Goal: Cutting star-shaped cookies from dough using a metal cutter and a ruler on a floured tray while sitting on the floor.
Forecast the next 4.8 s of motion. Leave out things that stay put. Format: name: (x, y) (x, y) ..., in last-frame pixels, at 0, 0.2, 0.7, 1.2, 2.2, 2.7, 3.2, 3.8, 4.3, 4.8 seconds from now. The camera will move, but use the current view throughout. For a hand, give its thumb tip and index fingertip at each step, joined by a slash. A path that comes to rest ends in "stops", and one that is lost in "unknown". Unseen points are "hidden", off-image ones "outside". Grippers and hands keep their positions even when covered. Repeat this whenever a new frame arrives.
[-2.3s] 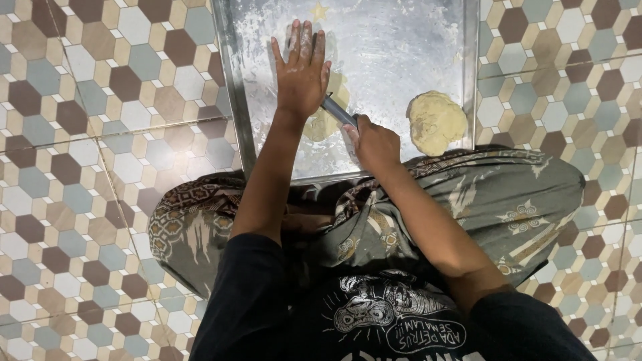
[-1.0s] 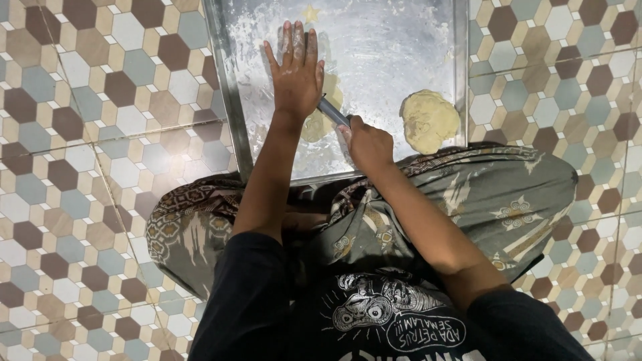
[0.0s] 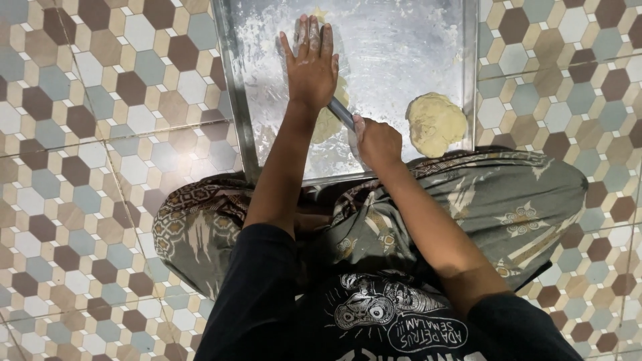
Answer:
gray cylindrical rod: (336, 108) (335, 108) (333, 110) (335, 110) (384, 74) (377, 73) (386, 68) (398, 63) (395, 64) (391, 64)
metal star cookie cutter: hidden hidden (327, 99) (327, 99) (327, 93) (327, 91) (286, 75) (340, 99) stops
left hand: (336, 55)/(325, 25) (332, 56)/(322, 26) (323, 63)/(312, 33) (326, 67)/(311, 35) (325, 104)/(320, 97) (324, 101)/(321, 92) (290, 84)/(285, 77) (340, 109)/(337, 92) (336, 109)/(327, 84) (335, 108)/(330, 96)
right hand: (358, 119)/(365, 137) (354, 121)/(362, 128) (344, 130)/(363, 128) (345, 131)/(364, 127) (388, 114)/(383, 125) (385, 114)/(382, 127) (390, 110)/(382, 121) (398, 106)/(386, 124) (393, 107)/(384, 120) (391, 108)/(383, 122)

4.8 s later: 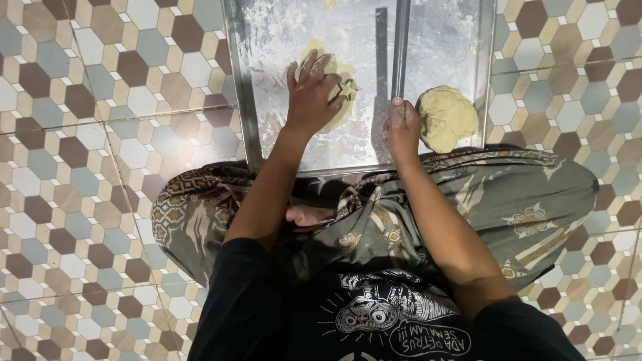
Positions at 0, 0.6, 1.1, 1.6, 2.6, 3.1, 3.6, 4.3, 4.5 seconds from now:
gray cylindrical rod: (400, 55) (399, 56) (397, 57) (397, 58) (396, 58) (394, 57) (391, 60) (355, 82) (351, 86)
left hand: (341, 99)/(336, 86) (327, 98)/(331, 71) (357, 105)/(340, 85) (350, 100)/(339, 90) (348, 100)/(336, 92) (351, 104)/(337, 92) (342, 105)/(334, 87) (318, 60)/(313, 38) (317, 65)/(313, 36)
right hand: (398, 100)/(389, 115) (394, 101)/(388, 117) (393, 102)/(387, 116) (393, 102)/(387, 115) (392, 102)/(388, 117) (391, 102)/(387, 116) (389, 105)/(385, 119) (368, 115)/(373, 125) (366, 119)/(374, 121)

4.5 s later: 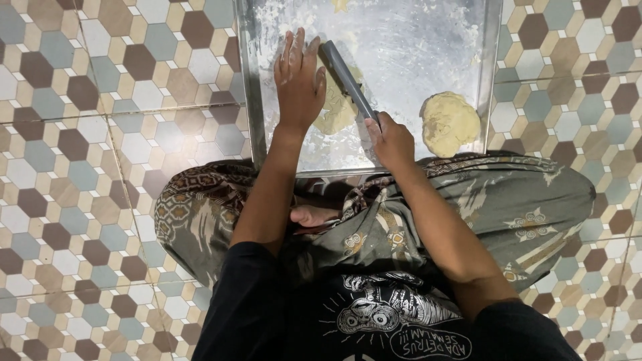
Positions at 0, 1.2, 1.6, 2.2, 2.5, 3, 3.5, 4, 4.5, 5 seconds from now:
left hand: (321, 68)/(318, 40) (374, 75)/(371, 48) (380, 76)/(377, 49) (373, 78)/(374, 48) (379, 75)/(380, 46) (373, 80)/(375, 50) (383, 74)/(383, 45) (374, 84)/(377, 58) (376, 80)/(379, 53) (385, 74)/(388, 48)

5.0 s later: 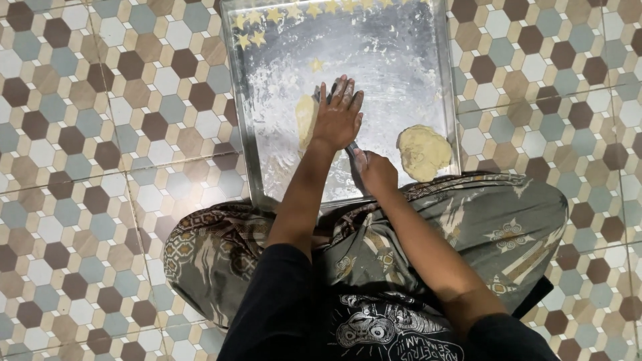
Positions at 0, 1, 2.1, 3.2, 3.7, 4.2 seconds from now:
left hand: (361, 114)/(361, 94) (334, 104)/(323, 78) (339, 108)/(334, 87) (332, 113)/(329, 90) (344, 106)/(337, 85) (343, 105)/(337, 82)
right hand: (359, 151)/(362, 158) (344, 157)/(356, 160) (345, 156)/(357, 162) (340, 161)/(356, 160) (347, 155)/(358, 163) (345, 156)/(357, 162)

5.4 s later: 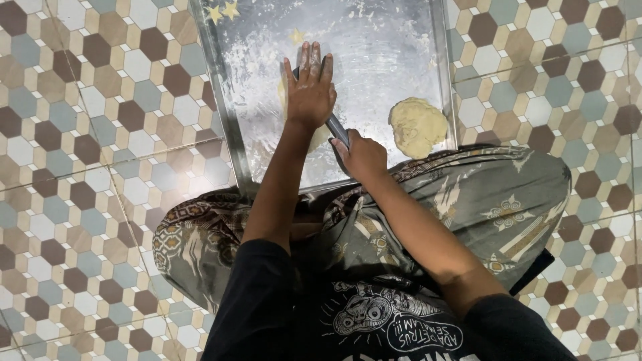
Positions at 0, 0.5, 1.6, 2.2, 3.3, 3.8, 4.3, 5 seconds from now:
gray cylindrical rod: (326, 114) (323, 119) (363, 84) (359, 84) (356, 84) (357, 85) (363, 84) (359, 87)
metal star cookie cutter: (322, 112) (322, 112) (322, 112) (321, 114) (318, 113) (303, 100) (318, 130) (289, 101)
left hand: (332, 86)/(328, 54) (318, 99)/(314, 65) (324, 124)/(306, 99) (324, 125)/(314, 106) (322, 126)/(314, 105) (314, 110)/(299, 96) (324, 142)/(314, 121) (298, 112)/(283, 95)
right hand: (334, 141)/(352, 142) (333, 146)/(350, 144) (358, 123)/(362, 138) stops

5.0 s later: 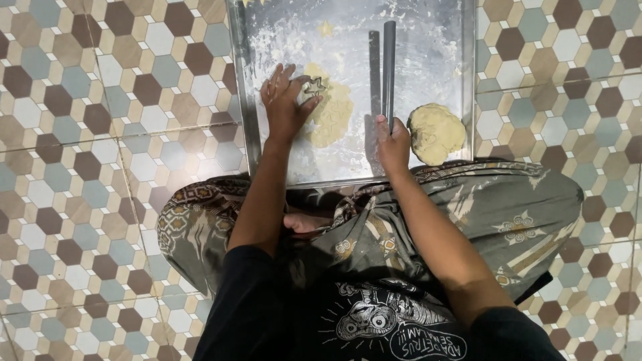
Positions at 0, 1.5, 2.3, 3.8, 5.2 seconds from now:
gray cylindrical rod: (388, 82) (386, 83) (385, 82) (383, 83) (354, 92)
left hand: (322, 100)/(309, 81) (321, 106)/(308, 92) (320, 110)/(309, 91) (308, 106)/(316, 98) (288, 86)/(290, 68)
right hand: (380, 118)/(378, 134) (380, 118)/(380, 135) (380, 117)/(380, 137) (379, 120)/(378, 134) (363, 130)/(371, 130)

